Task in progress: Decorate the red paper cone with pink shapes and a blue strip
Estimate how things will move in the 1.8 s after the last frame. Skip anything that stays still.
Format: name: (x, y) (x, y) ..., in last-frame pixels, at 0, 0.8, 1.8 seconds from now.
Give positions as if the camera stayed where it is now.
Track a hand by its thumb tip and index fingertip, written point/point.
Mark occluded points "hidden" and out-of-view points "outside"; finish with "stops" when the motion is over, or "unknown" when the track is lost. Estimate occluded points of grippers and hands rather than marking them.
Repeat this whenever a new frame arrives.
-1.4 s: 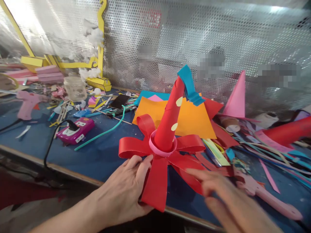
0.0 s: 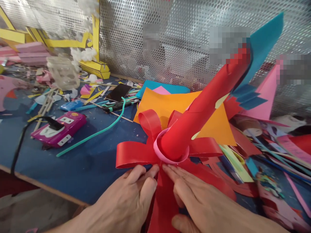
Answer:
left hand: (150, 203)/(162, 177) (150, 210)/(161, 179) outside/(180, 180)
right hand: (181, 208)/(160, 182) (180, 218)/(162, 202) (193, 186)/(180, 176)

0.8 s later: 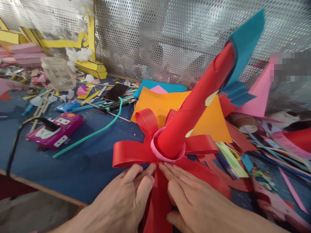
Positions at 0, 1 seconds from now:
left hand: (147, 208)/(158, 178) (188, 232)/(176, 178)
right hand: (176, 215)/(158, 199) (190, 183)/(177, 174)

